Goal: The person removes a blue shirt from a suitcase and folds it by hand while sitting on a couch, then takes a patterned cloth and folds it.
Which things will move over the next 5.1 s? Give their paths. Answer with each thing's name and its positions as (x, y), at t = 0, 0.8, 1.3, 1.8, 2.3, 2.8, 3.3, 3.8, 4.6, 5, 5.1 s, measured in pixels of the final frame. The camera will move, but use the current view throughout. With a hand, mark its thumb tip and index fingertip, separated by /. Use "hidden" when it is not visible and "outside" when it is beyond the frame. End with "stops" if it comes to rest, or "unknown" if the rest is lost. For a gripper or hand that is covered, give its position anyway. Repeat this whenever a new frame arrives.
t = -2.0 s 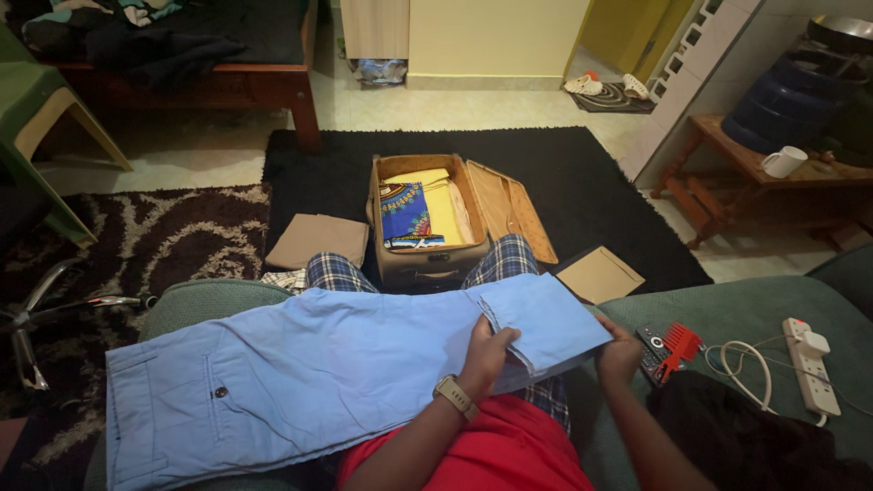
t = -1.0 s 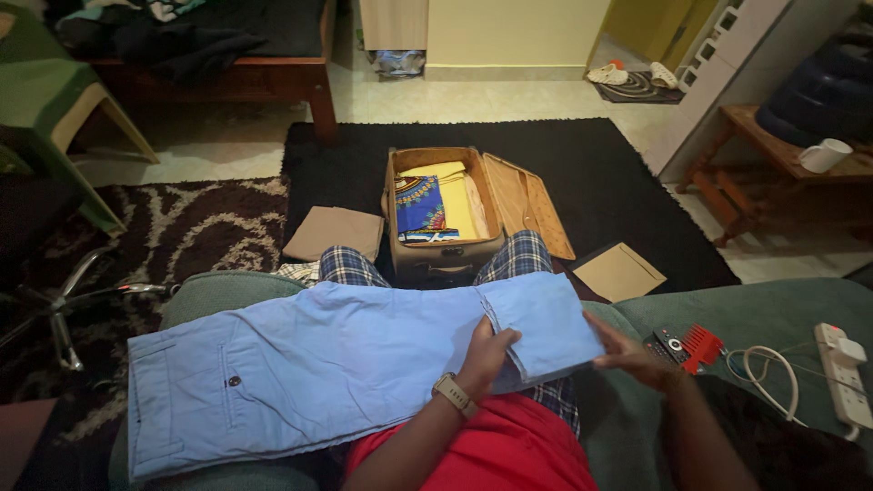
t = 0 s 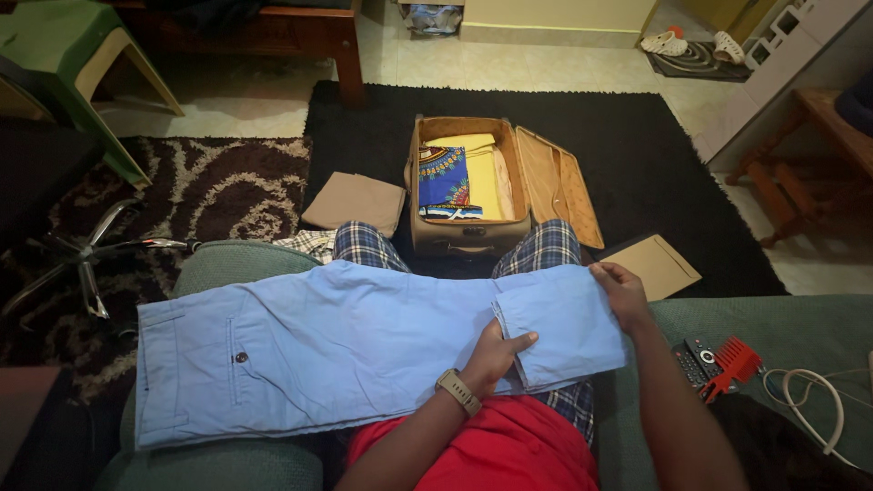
left hand: (535, 337)/(532, 317) (530, 336)/(528, 320) (531, 335)/(528, 319) (533, 332)/(531, 319) (528, 334)/(527, 321) (527, 332)/(525, 321) (529, 332)/(527, 321) (527, 332)/(527, 322) (568, 322)/(564, 309) (664, 303)/(653, 277) (683, 303)/(670, 274)
right hand: (593, 269)/(589, 269) (602, 282)/(595, 278) (601, 274)/(598, 272) (614, 282)/(611, 278) (611, 269)/(607, 266) (601, 269)/(592, 265) (587, 299)/(589, 287) (599, 291)/(600, 283) (608, 284)/(607, 279) (612, 290)/(597, 274) (607, 282)/(601, 274)

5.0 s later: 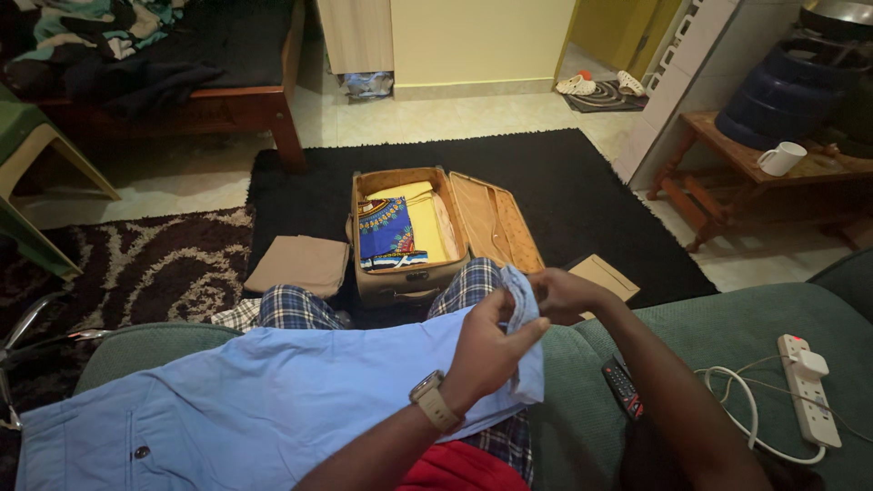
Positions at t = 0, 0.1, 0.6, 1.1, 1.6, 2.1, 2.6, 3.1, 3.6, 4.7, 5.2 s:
left hand: (542, 322)/(536, 299) (555, 320)/(547, 294) (564, 318)/(556, 292) (551, 318)/(545, 297) (538, 311)/(527, 297) (536, 313)/(528, 294) (539, 304)/(534, 281) (506, 301)/(502, 280) (449, 336)/(448, 320) (455, 364)/(438, 340) (456, 364)/(441, 340)
right hand: (528, 314)/(514, 300) (525, 307)/(520, 300) (528, 311)/(528, 305) (519, 310)/(512, 304) (511, 297)/(504, 279) (494, 300)/(489, 285) (488, 267)/(481, 270) (494, 273)/(485, 278) (490, 284)/(499, 290) (477, 325)/(487, 290) (526, 313)/(527, 323)

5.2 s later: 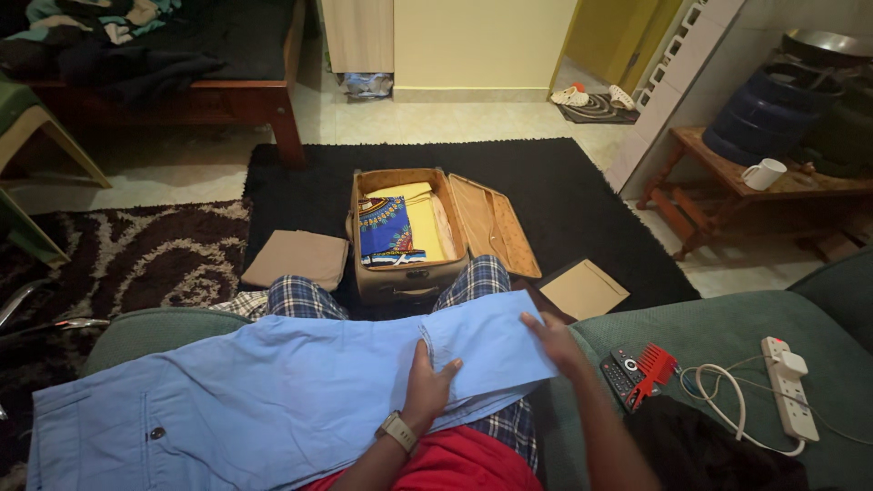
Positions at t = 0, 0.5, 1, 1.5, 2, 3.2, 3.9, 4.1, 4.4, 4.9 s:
light blue trousers: (303, 393) (311, 393) (349, 382) (382, 382) (342, 399) (334, 388) (352, 389) (358, 386) (365, 376) (354, 354)
left hand: (460, 363)/(444, 340) (460, 367)/(434, 342) (474, 339)/(455, 321) (505, 334)/(477, 317) (471, 330)/(472, 328) (369, 356)/(383, 347) (363, 383)/(352, 354) (362, 385)/(354, 359) (369, 382)/(365, 359) (383, 369)/(376, 344)
right hand: (527, 315)/(527, 325) (539, 306)/(530, 312) (572, 267)/(565, 265) (583, 280)/(572, 260) (399, 372)/(397, 313) (467, 332)/(480, 304) (471, 355)/(489, 339) (474, 350)/(474, 340) (483, 324)/(473, 312) (440, 279)/(436, 246)

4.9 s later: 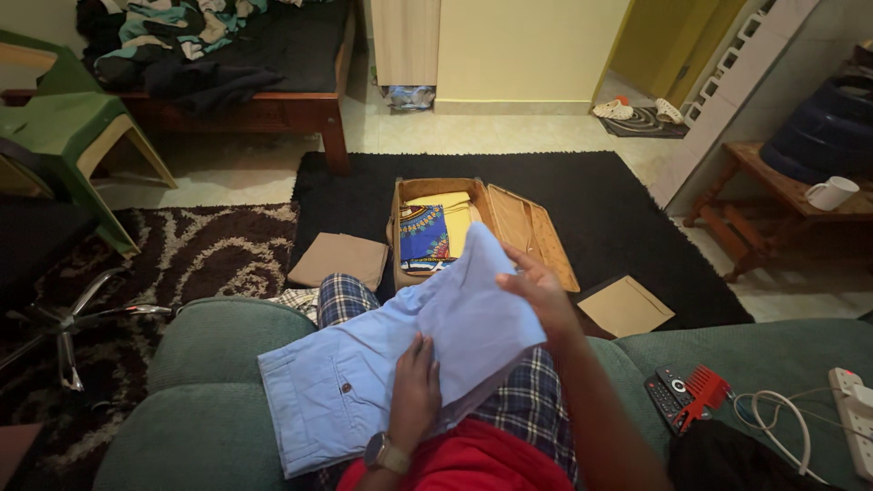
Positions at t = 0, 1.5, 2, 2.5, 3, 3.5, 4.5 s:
light blue trousers: (409, 348) (489, 333) (471, 334) (481, 345) (523, 413) (556, 386) (389, 398)
left hand: (434, 366)/(427, 342) (486, 390)/(483, 357) (480, 382)/(478, 348) (482, 399)/(478, 362) (508, 445)/(520, 415) (436, 388)/(461, 370) (346, 350)/(321, 337)
right hand: (499, 278)/(494, 248) (475, 334)/(451, 328) (523, 334)/(485, 322) (518, 335)/(478, 332) (518, 328)/(489, 339) (630, 262)/(601, 292) (445, 327)/(451, 344)

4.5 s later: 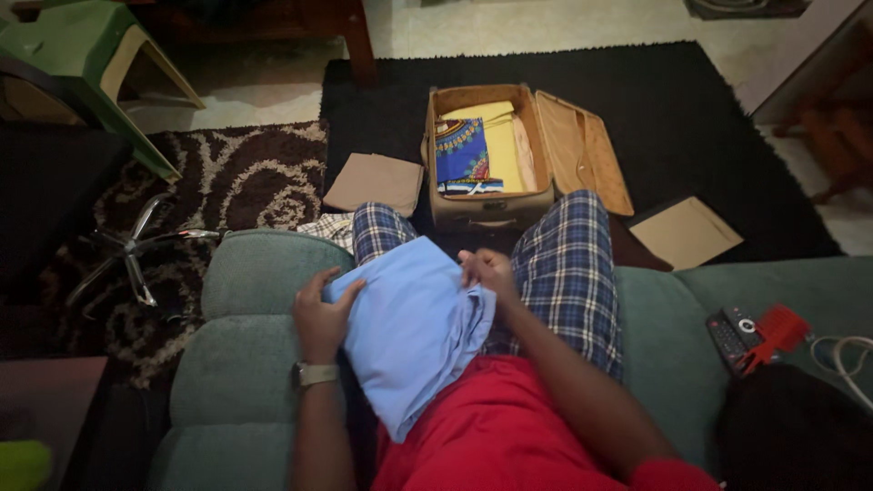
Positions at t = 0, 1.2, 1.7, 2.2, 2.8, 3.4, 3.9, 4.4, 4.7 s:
light blue trousers: (409, 327) (438, 317) (436, 318) (436, 324) (434, 315) (488, 194) (481, 142) (487, 119) (475, 128)
left hand: (363, 281)/(337, 268) (424, 292)/(388, 253) (445, 339)/(411, 280) (436, 394)/(414, 318) (403, 325)/(361, 272) (426, 154)/(424, 183) (447, 130)/(443, 147) (492, 116)/(484, 119) (490, 114)/(479, 124)
right hand: (467, 256)/(473, 274) (478, 280)/(465, 267) (479, 283)/(466, 268) (487, 305)/(474, 281) (487, 306)/(470, 274) (525, 201)/(498, 180) (493, 159)/(484, 159) (500, 172)/(493, 180) (507, 180)/(500, 187)

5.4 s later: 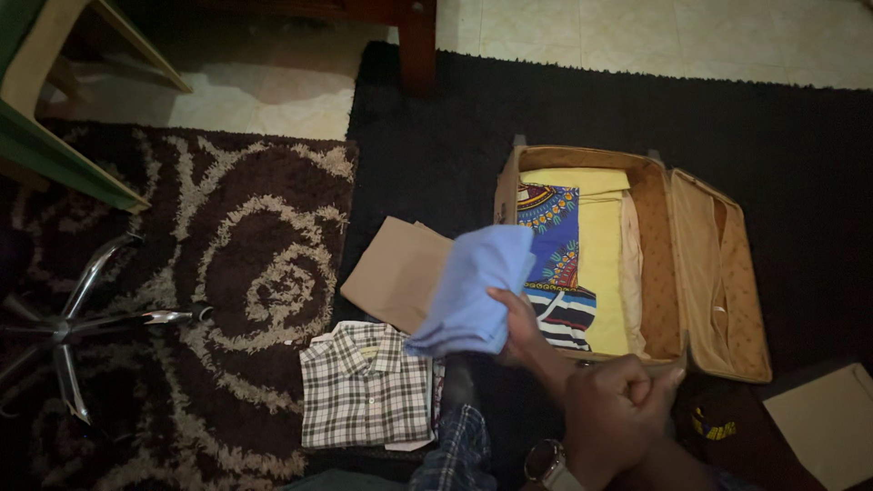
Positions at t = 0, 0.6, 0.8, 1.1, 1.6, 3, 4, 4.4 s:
light blue trousers: (473, 289) (420, 299) (422, 287) (423, 280) (404, 262) (367, 283) stops
blue patterned cloth: (548, 235) (548, 235) (548, 235) (548, 235) (548, 235) (542, 226) (625, 360) outside
left hand: (677, 376)/(632, 403) (615, 360)/(579, 400) (624, 358)/(587, 400) (632, 352)/(592, 394) (625, 341)/(594, 384) (660, 408)/(613, 424) outside outside
right hand: (491, 292)/(482, 281) (448, 318)/(446, 318) (450, 311)/(447, 308) (449, 307)/(446, 302) (421, 271)/(418, 265) (568, 264)/(571, 270) (649, 347)/(641, 335) outside

